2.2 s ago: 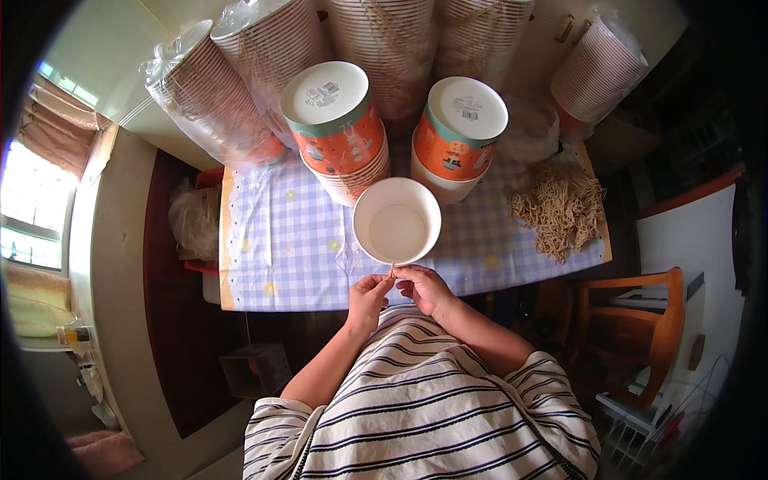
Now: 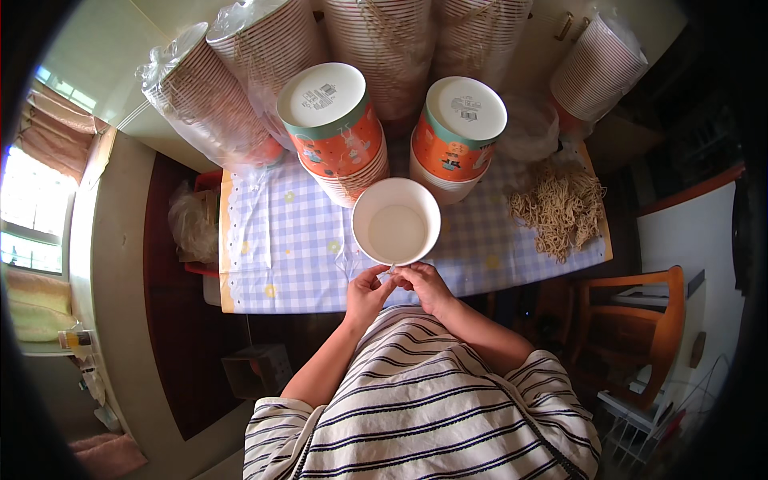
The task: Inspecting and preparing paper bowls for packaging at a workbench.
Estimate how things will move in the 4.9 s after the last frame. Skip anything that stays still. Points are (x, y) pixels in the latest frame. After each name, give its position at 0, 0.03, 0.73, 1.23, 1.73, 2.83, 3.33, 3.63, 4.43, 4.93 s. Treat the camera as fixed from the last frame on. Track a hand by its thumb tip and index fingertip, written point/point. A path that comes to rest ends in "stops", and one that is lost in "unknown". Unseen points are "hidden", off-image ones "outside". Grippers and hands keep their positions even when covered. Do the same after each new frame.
left hand: (393, 276)/(390, 270) (393, 276)/(390, 270) (384, 273)/(386, 275) stops

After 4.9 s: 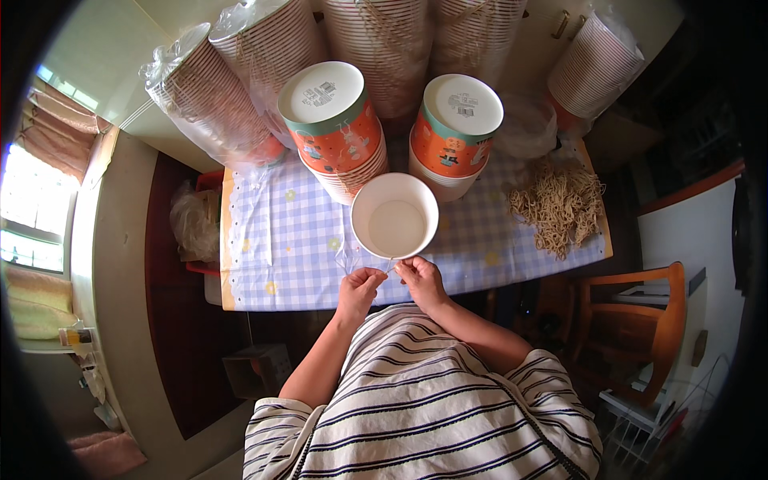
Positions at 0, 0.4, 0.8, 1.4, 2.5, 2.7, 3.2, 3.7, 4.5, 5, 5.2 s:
orange paper bowl with white interior: (395, 216) (395, 216) (395, 216) (395, 216) (395, 214) (392, 227) (408, 267) stops
piece of tan twine: (392, 268) (391, 270) (389, 273) (393, 272) (396, 258) (408, 261) (393, 280) stops
left hand: (380, 272)/(385, 276) (382, 280)/(387, 283) (386, 286)/(392, 290) (390, 292)/(394, 291) (388, 263)/(392, 249) (404, 267)/(407, 258) (385, 289)/(378, 263) (382, 284)/(382, 274) (382, 284)/(373, 268) stops
right hand: (396, 264)/(396, 267) (397, 268)/(393, 270) (388, 275)/(383, 278) (392, 273)/(388, 274) (401, 259)/(398, 260) (416, 259)/(412, 258) (404, 276)/(407, 272) (402, 281)/(405, 279) stops

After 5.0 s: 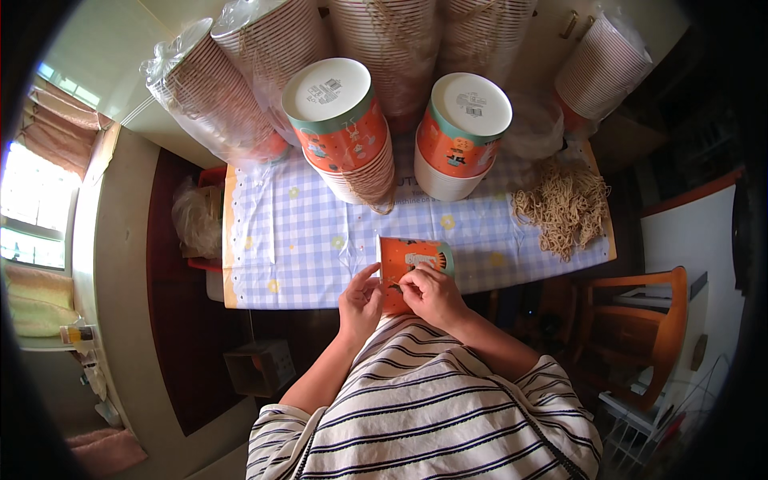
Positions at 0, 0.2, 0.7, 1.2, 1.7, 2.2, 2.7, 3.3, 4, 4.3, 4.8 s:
orange paper bowl with white interior: (413, 271) (413, 271) (415, 270) (405, 270) (362, 241) (377, 238) (366, 246) stops
piece of tan twine: (394, 284) (393, 284) (399, 275) (436, 233) (449, 246) (444, 244) (435, 236) (414, 284) (411, 288) (412, 286) (420, 277)
left hand: (382, 286)/(376, 267) (383, 280)/(379, 263) (387, 278)/(377, 254) (371, 291)/(380, 281) (376, 286)/(380, 276) (392, 292)/(398, 277) (423, 311)/(425, 298) (409, 310)/(412, 315) (385, 294)/(400, 303) (391, 301)/(399, 305) (399, 304)/(399, 298)
right hand: (405, 285)/(408, 282) (405, 285)/(407, 282) (411, 275)/(414, 272) (444, 231)/(440, 234) (458, 251)/(452, 249) (450, 249)/(443, 251) (446, 243)/(439, 245) (428, 294)/(420, 261) (406, 304)/(400, 297) (406, 303)/(402, 300) (412, 298)/(410, 294)

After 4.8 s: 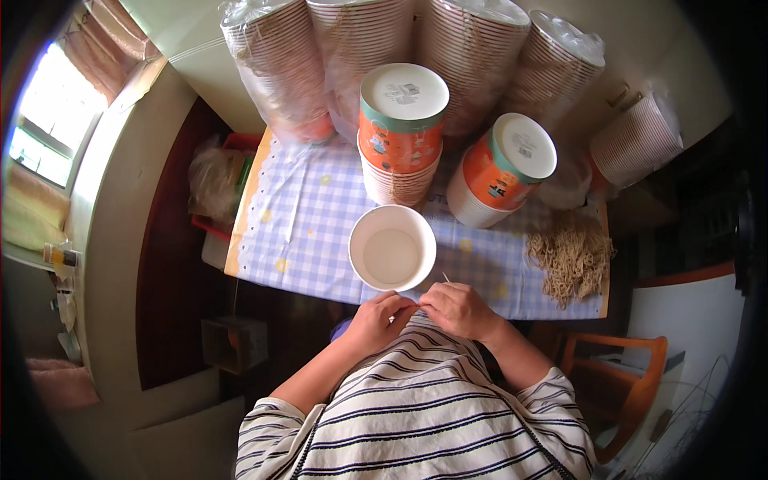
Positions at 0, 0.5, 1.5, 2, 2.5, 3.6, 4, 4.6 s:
orange paper bowl with white interior: (392, 248) (415, 260) (413, 280) (407, 285) (407, 286) (414, 284) (433, 270) (437, 267)
piece of tan twine: (438, 289) (457, 240) (431, 247) (427, 255) (427, 258) (432, 259) (433, 249) (447, 252)
left hand: (412, 311)/(412, 305) (385, 299)/(392, 293) (370, 298)/(373, 284) (368, 295)/(368, 285) (368, 293)/(369, 281) (382, 290)/(371, 284) (388, 300)/(386, 292) (386, 295)/(385, 290)
right hand: (426, 308)/(426, 303) (462, 243)/(465, 238) (438, 258)/(439, 258) (434, 271)/(437, 268) (434, 274)/(437, 271) (436, 265)/(440, 262) (437, 251)/(438, 246) (404, 280)/(405, 279)

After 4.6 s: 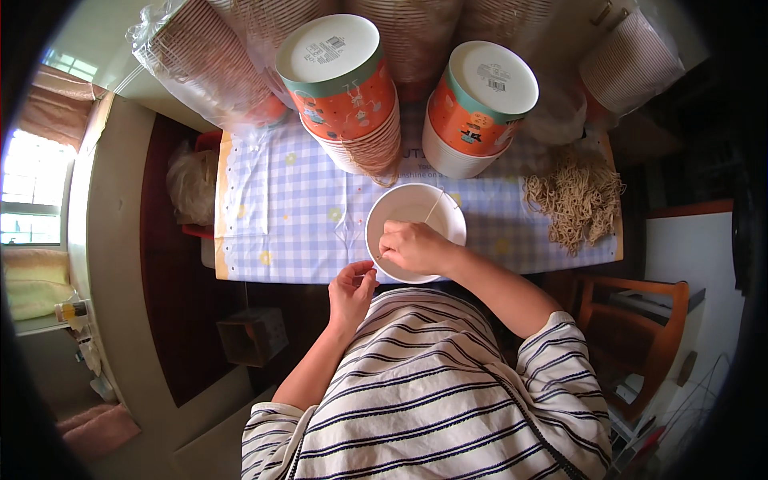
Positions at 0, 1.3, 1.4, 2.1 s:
piece of tan twine: (430, 214) (441, 224) (442, 224) (446, 235)
left hand: (372, 271)/(371, 265) (371, 280)/(374, 280) stops
right hand: (387, 253)/(388, 251) (392, 282)/(391, 262) (393, 287)/(393, 265) (418, 292)/(417, 283)

